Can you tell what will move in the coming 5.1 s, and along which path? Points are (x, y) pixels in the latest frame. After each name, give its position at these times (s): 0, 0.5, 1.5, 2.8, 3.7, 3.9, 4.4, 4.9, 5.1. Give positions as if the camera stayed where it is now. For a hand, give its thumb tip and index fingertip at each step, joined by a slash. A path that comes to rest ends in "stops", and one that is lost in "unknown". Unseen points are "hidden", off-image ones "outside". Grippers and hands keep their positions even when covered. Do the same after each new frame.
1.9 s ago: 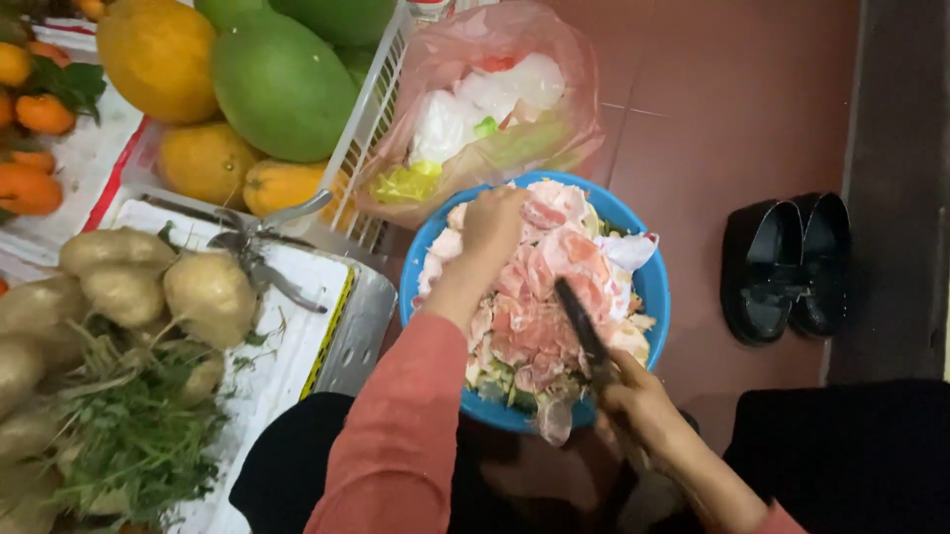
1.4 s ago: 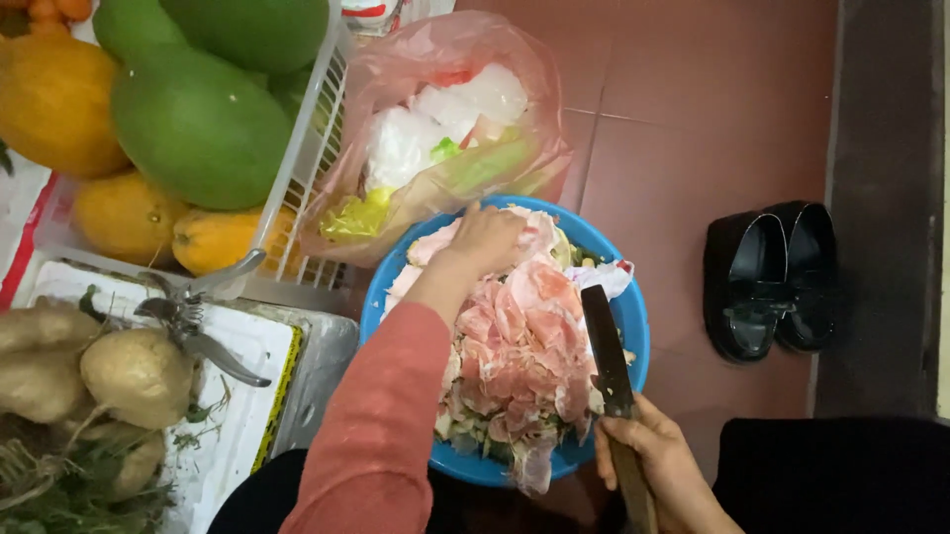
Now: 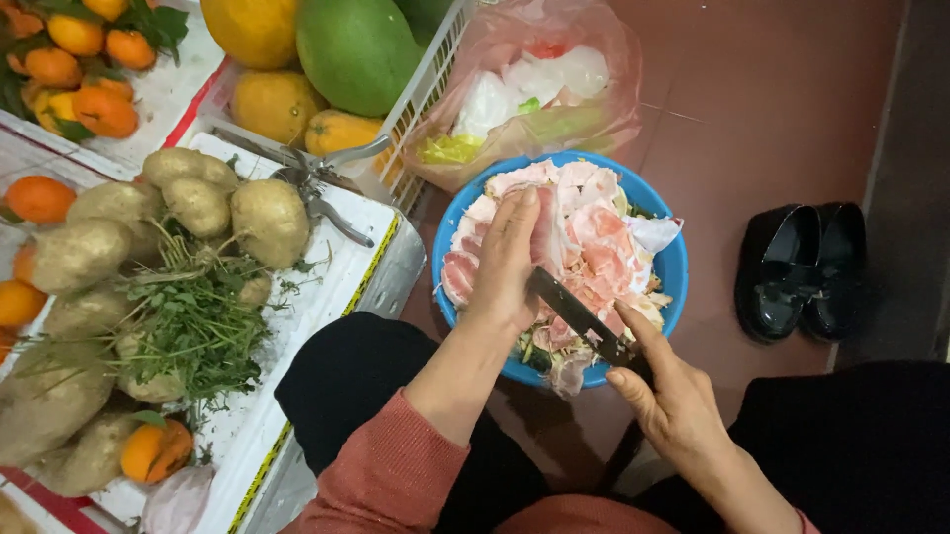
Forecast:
knife with dark blade and wooden handle: (615, 350) (620, 349) (605, 286) (628, 321) (690, 262) (669, 299) (617, 340) (639, 317) (657, 307)
pink pomelo segment: (546, 237) (553, 239) (574, 265) (566, 263) (575, 284) (570, 279) (568, 270) (571, 274) (574, 276)
left hand: (527, 200)/(548, 190) (536, 199)/(556, 203) (586, 223)/(587, 239) (558, 218)/(565, 223) (569, 240)/(583, 246) (561, 236)/(572, 247) (555, 228)/(572, 231) (554, 230)/(577, 233) (556, 226)/(568, 250)
right hand: (609, 377)/(626, 310) (613, 371)/(629, 305) (614, 316)/(606, 272) (608, 336)/(622, 263) (702, 261)/(677, 224) (655, 318)/(661, 242) (611, 364)/(612, 290) (628, 324)/(612, 271) (658, 314)/(636, 265)

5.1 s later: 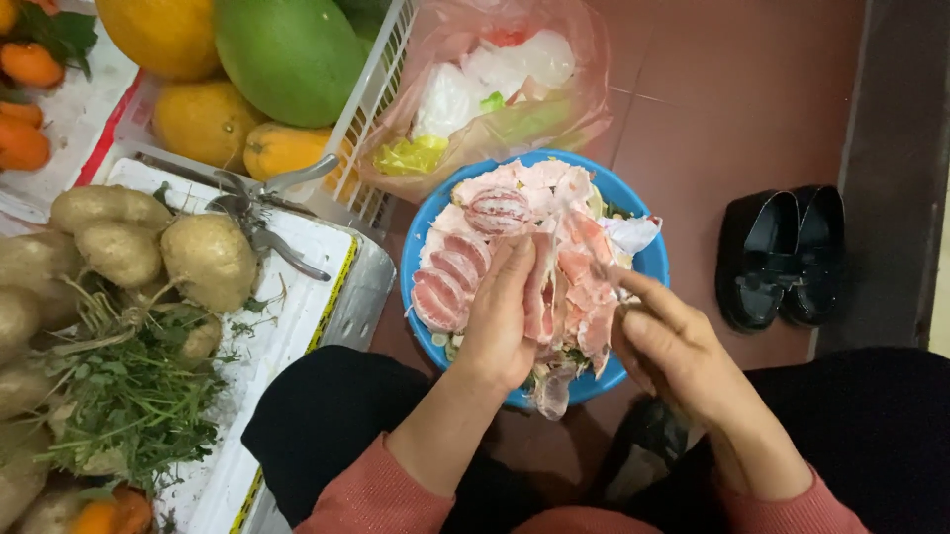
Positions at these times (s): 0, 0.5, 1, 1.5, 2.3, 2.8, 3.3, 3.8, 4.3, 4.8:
knife with dark blade and wooden handle: (629, 314) (603, 330) (585, 314) (611, 304) (620, 297) (622, 282) (600, 282) (587, 299) (600, 308) (600, 308)
pink pomelo segment: (542, 288) (544, 288) (548, 299) (549, 301) (541, 317) (540, 323) (533, 326) (540, 300) (546, 275) (553, 277)
left hand: (518, 236)/(533, 259) (523, 245)/(541, 234) (524, 250)/(542, 249) (540, 252)/(548, 251) (550, 269)/(568, 261) (557, 277)/(575, 275) (557, 293)/(578, 327) (532, 242)/(558, 276) (529, 229)/(551, 245) (541, 233)/(566, 241)
right hand: (631, 323)/(605, 270) (592, 357)/(595, 279) (574, 345)/(577, 274) (630, 302)/(589, 258) (646, 277)/(597, 244) (645, 269)/(612, 226) (618, 268)/(599, 232) (578, 291)/(588, 262) (562, 285)/(569, 256) (577, 273)/(573, 277)

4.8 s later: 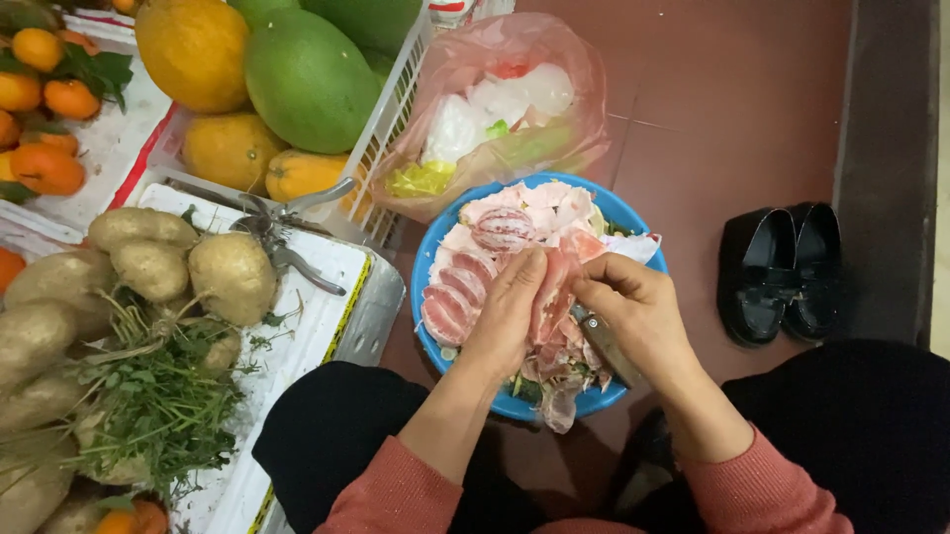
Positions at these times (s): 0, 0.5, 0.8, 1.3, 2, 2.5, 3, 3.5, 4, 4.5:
pink pomelo segment: (552, 294) (566, 283) (561, 285) (568, 277) (539, 267) (524, 253) (520, 259) (519, 262) (529, 259) (529, 268)
left hand: (540, 251)/(564, 259) (573, 272)/(572, 248) (536, 256)/(572, 270) (589, 285)/(589, 256) (501, 245)/(521, 225) (513, 234)/(504, 208) (483, 233)/(490, 218) (488, 214)/(490, 198) (520, 234)/(510, 227) (531, 240)/(511, 229)
right hand: (575, 290)/(571, 293) (581, 284)/(574, 295) (590, 287)/(582, 298) (600, 261)/(596, 248) (602, 273)/(613, 286) (536, 291)/(541, 285) (543, 298)/(547, 293) (536, 303)/(539, 289) (546, 306)/(547, 302) (594, 266)/(595, 255)

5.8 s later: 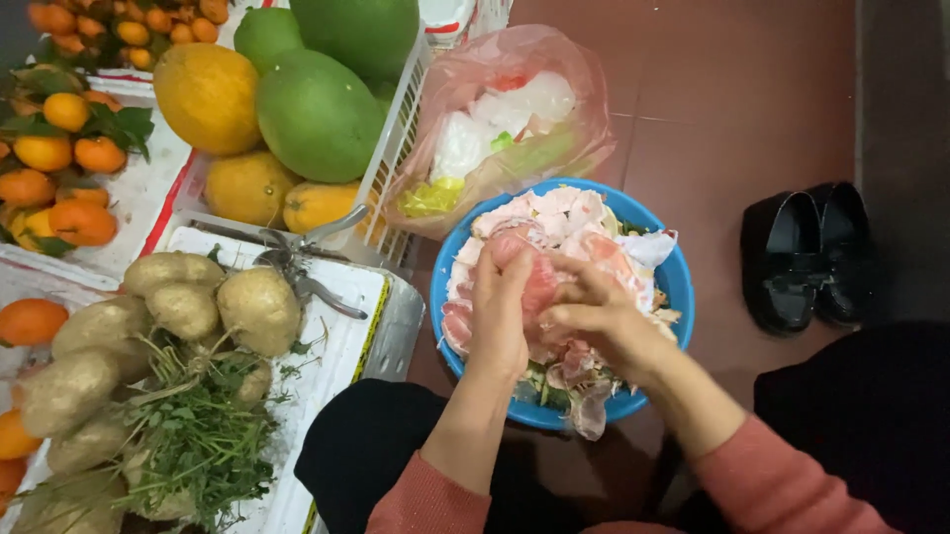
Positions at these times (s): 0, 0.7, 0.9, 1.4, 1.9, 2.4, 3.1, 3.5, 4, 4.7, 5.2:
pink pomelo segment: (534, 285) (553, 268) (552, 269) (556, 271) (570, 276) (567, 271) (570, 275) (571, 284) (564, 296) (539, 281) (531, 280)
left hand: (536, 251)/(522, 236) (556, 267)/(548, 246) (567, 270)/(546, 242) (580, 279)/(553, 244) (568, 274)/(567, 238) (561, 267)/(557, 244) (589, 279)/(575, 238) (572, 271)/(582, 247) (533, 261)/(551, 243) (523, 246)/(510, 230) (527, 243)/(528, 236)
right hand: (553, 306)/(553, 256) (595, 269)/(596, 249) (584, 268)/(587, 251) (606, 266)/(600, 258) (609, 271)/(600, 269) (588, 287)/(586, 275) (591, 287)/(581, 283) (602, 278)/(593, 277) (592, 297)/(583, 301) (541, 314)/(548, 317) (586, 295)/(587, 284)

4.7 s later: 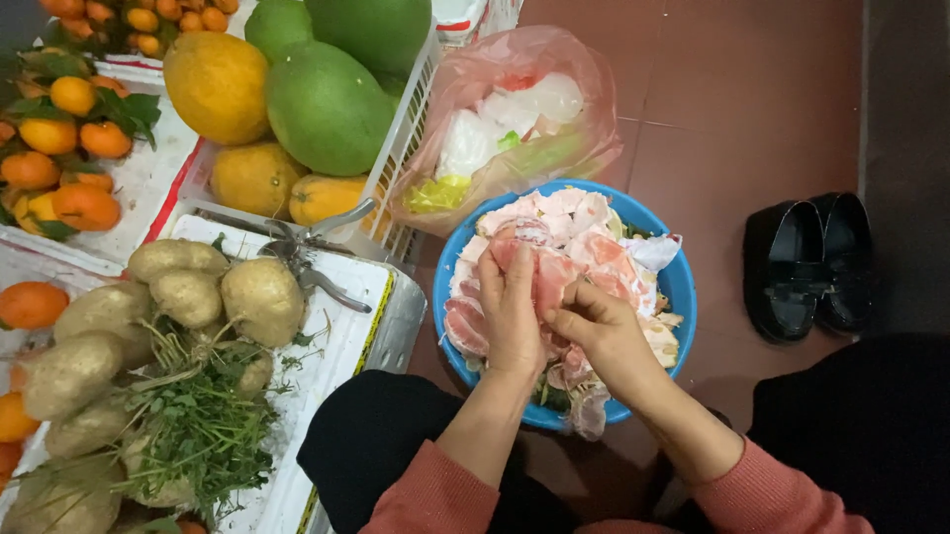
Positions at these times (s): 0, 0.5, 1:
left hand: (530, 246)/(516, 230) (533, 243)/(535, 236) (522, 252)/(533, 241)
right hand: (546, 314)/(553, 318) (591, 296)/(592, 285) (660, 247)/(656, 243)

